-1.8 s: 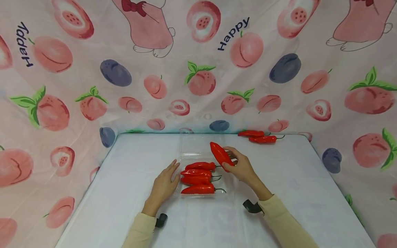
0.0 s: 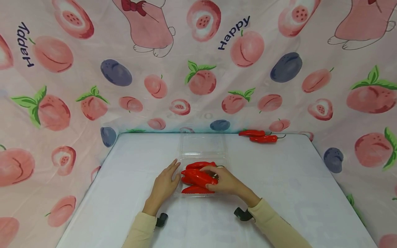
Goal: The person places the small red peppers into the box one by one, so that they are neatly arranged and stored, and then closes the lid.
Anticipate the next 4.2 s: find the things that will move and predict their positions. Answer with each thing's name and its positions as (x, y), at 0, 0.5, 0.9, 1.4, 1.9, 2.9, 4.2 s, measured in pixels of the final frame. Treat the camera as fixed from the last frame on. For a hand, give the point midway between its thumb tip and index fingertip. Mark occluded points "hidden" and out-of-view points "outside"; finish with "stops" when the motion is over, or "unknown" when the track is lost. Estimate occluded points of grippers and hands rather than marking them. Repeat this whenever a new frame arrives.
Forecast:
red pepper: (200, 178) (198, 182) stops
right hand: (204, 179) (204, 184) (202, 186) (208, 176) (217, 167) (237, 153) (255, 141)

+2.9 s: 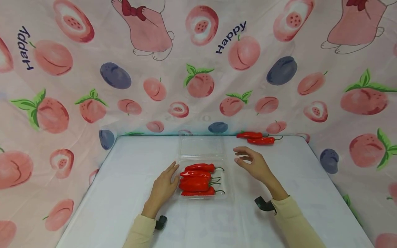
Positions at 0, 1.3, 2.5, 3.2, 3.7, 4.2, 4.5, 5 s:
right hand: (235, 155) (253, 143) (261, 136) (262, 137) (261, 140) stops

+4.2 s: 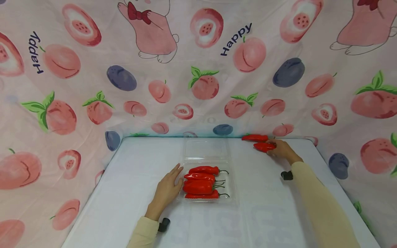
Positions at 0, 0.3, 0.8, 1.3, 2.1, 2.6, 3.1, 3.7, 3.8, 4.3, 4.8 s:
red pepper: (265, 147) (265, 147) (262, 145) (259, 144) (249, 150) (242, 155) (236, 160) (230, 162) (228, 162) (219, 165) (214, 165)
right hand: (268, 147) (268, 148) (266, 145) (262, 144) (252, 150) (245, 155) (239, 160) (232, 162) (230, 163) (222, 164) (216, 165)

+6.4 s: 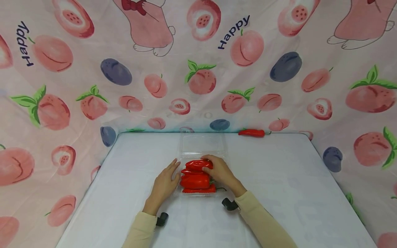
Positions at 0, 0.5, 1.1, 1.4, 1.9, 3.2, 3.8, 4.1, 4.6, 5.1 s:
right hand: (203, 164) (205, 162) (207, 158) (212, 157) (222, 154) (247, 144) (253, 137) (255, 135) (258, 133) (259, 133)

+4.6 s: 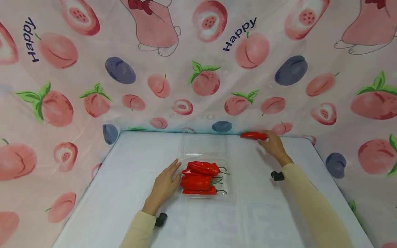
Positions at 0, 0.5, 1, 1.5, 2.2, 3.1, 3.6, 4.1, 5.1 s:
slender red pepper: (254, 136) (254, 136) (254, 137) (252, 139) (253, 141) (253, 142) (252, 143) (249, 145) (239, 152)
right hand: (261, 136) (261, 136) (261, 139) (259, 140) (259, 144) (260, 145) (258, 147) (255, 148) (245, 156)

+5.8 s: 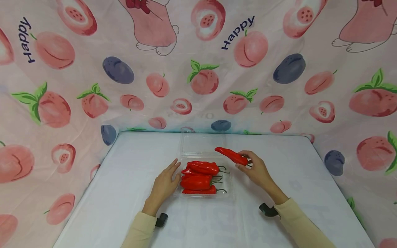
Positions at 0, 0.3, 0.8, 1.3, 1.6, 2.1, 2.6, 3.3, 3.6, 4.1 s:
slender red pepper: (232, 156) (228, 158) (220, 161) (211, 164) (208, 166) (205, 168) (203, 172) stops
right hand: (238, 159) (235, 161) (227, 164) (218, 167) (215, 167) (212, 169) (210, 170) (213, 168) (220, 163) (230, 156)

